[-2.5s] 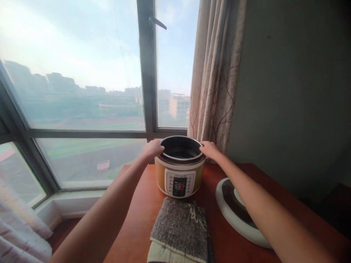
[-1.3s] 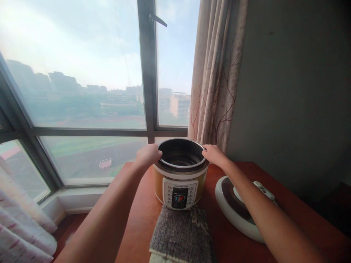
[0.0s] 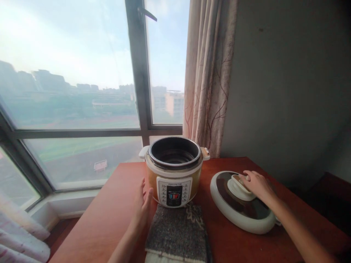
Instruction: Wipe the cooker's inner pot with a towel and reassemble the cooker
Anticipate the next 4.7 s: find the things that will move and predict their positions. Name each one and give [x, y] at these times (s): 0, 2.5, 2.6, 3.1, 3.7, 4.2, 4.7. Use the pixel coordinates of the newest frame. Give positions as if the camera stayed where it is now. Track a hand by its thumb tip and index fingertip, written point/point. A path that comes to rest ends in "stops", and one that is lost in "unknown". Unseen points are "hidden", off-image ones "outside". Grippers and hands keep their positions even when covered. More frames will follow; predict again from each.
white and brown cooker lid: [242, 199] [212, 155] [200, 155] [173, 152] stops
right hand: [241, 174]/[243, 173] [209, 130]/[211, 130] [195, 131]/[198, 130] [166, 133]/[175, 134] [167, 133]/[175, 135] [166, 134]/[174, 135] [166, 135]/[172, 135]

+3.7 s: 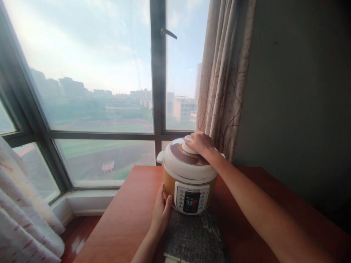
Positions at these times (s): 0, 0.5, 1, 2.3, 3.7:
left hand: [169, 195]/[164, 185] [169, 196]/[164, 184] [169, 196]/[163, 183] [168, 196]/[164, 185] [162, 156]/[161, 152]
right hand: [185, 139]/[191, 141] [184, 139]/[190, 140] [183, 141]/[189, 141] [184, 141]/[189, 141] [226, 168]/[223, 168]

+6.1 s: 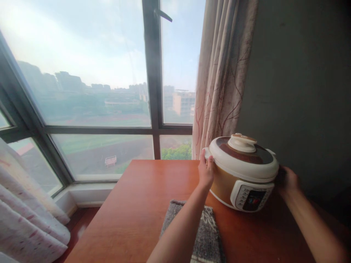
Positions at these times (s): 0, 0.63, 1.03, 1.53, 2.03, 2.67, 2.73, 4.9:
gray-brown patterned towel: [200, 235] [200, 235] [200, 235] [200, 235] [196, 244] [198, 241] [198, 240] [180, 177]
left hand: [211, 156]/[204, 149] [200, 186]/[201, 182] [208, 256]/[212, 242] outside/[217, 251] outside/[217, 247] [203, 247]/[208, 242] [202, 243]/[207, 241] unknown
right hand: [278, 167]/[275, 165] [281, 188]/[284, 185] [247, 232]/[245, 227] [225, 253]/[224, 254] [217, 255]/[216, 250] [212, 252]/[210, 237] [211, 249]/[209, 235] [223, 137]/[220, 133]

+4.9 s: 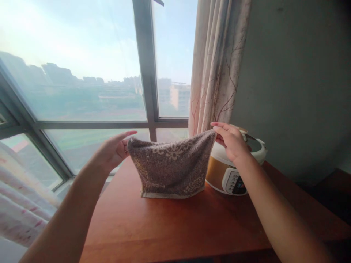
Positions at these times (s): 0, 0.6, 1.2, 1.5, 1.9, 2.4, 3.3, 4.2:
gray-brown patterned towel: [172, 166] [172, 160] [173, 152] [170, 154] [172, 149] [169, 152] [173, 154] [177, 179]
right hand: [213, 127]/[211, 125] [209, 124]/[208, 120] [214, 120]/[215, 116] [214, 122]/[215, 119] [223, 121]/[220, 119] [217, 125]/[221, 124] [221, 125]/[226, 124] [179, 129]/[180, 130]

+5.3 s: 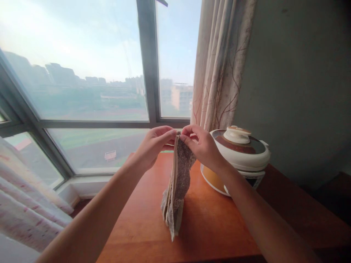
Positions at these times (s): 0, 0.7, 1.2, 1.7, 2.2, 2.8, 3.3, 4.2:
gray-brown patterned towel: [178, 184] [179, 184] [168, 177] [176, 158] [191, 174] [186, 159] [176, 201] [176, 207]
left hand: [181, 131]/[179, 138] [191, 143]/[182, 143] [170, 132]/[165, 131] [160, 122]/[156, 122] [166, 120]/[165, 124] [159, 128]/[159, 132] [166, 142]/[161, 146] [151, 231]/[158, 228]
right hand: [181, 136]/[181, 137] [182, 133]/[185, 136] [187, 154]/[183, 155] [198, 127]/[201, 126] [208, 114]/[216, 115] [213, 127]/[222, 127] [190, 140]/[190, 138] [199, 220]/[194, 220]

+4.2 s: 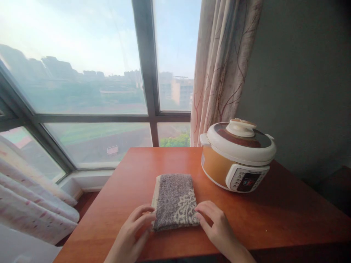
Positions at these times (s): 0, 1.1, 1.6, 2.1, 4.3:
gold and white electric cooker: [235, 167] [235, 167] [235, 167] [236, 167] [141, 157]
white and brown cooker lid: [241, 140] [241, 140] [241, 140] [240, 140] [138, 131]
gray-brown patterned towel: [175, 202] [179, 213] [181, 210] stops
left hand: [149, 225]/[157, 223] [161, 189]/[162, 186] [182, 160]/[184, 162] [204, 135]/[205, 148] [103, 135]/[106, 137]
right hand: [199, 215]/[194, 215] [199, 190]/[197, 182] [266, 185]/[263, 179] [269, 141]/[264, 141] [171, 142]/[175, 135]

